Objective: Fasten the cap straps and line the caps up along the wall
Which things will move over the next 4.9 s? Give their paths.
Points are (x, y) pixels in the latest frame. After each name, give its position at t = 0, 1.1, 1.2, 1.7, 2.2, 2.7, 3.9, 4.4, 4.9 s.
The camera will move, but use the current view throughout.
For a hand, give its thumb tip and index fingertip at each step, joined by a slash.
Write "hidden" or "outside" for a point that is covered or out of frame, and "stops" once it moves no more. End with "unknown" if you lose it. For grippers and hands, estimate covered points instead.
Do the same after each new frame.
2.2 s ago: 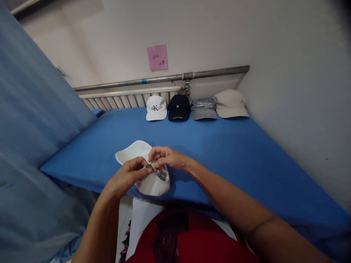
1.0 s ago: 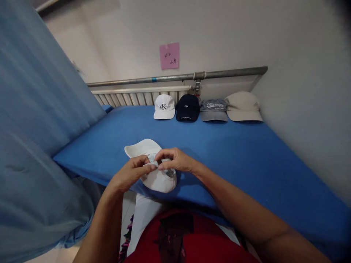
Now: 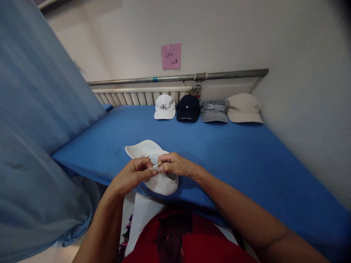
left hand: (159, 170)/(149, 174) (146, 177)/(151, 169) (146, 177)/(147, 178) (150, 179)/(151, 179) (148, 168)/(154, 163) (151, 168)/(152, 160) (157, 166)/(152, 160) (154, 167)/(149, 161) (148, 164)/(144, 159)
right hand: (158, 169)/(163, 171) (160, 166)/(163, 169) (159, 166)/(159, 167) (161, 168)/(153, 169) (161, 168)/(154, 168) (157, 173)/(161, 172) (161, 167)/(161, 172) (156, 167)/(156, 171) (158, 168)/(157, 166)

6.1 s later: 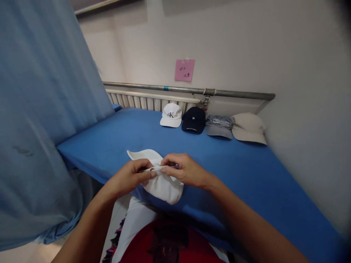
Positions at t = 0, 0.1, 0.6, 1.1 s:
pale blue-white cap with navy pony logo: (159, 177) (158, 176) (155, 182) (155, 149)
left hand: (157, 174)/(152, 176) (151, 172)/(149, 175) (144, 163)/(145, 165) (135, 115)/(137, 113)
right hand: (164, 167)/(162, 169) (174, 150)/(169, 153) (177, 164)/(172, 157) (179, 156)/(169, 159)

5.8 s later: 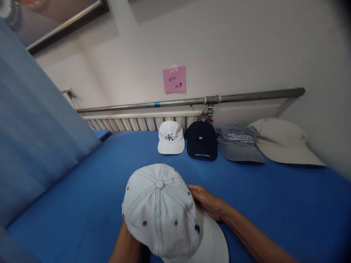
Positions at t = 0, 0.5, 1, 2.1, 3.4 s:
pale blue-white cap with navy pony logo: (170, 216) (168, 216) (174, 196) (173, 188) (180, 211)
right hand: (183, 195)/(181, 196) (186, 196)/(184, 197) (187, 184)/(187, 186) (191, 178)/(187, 181) (199, 173)/(191, 175)

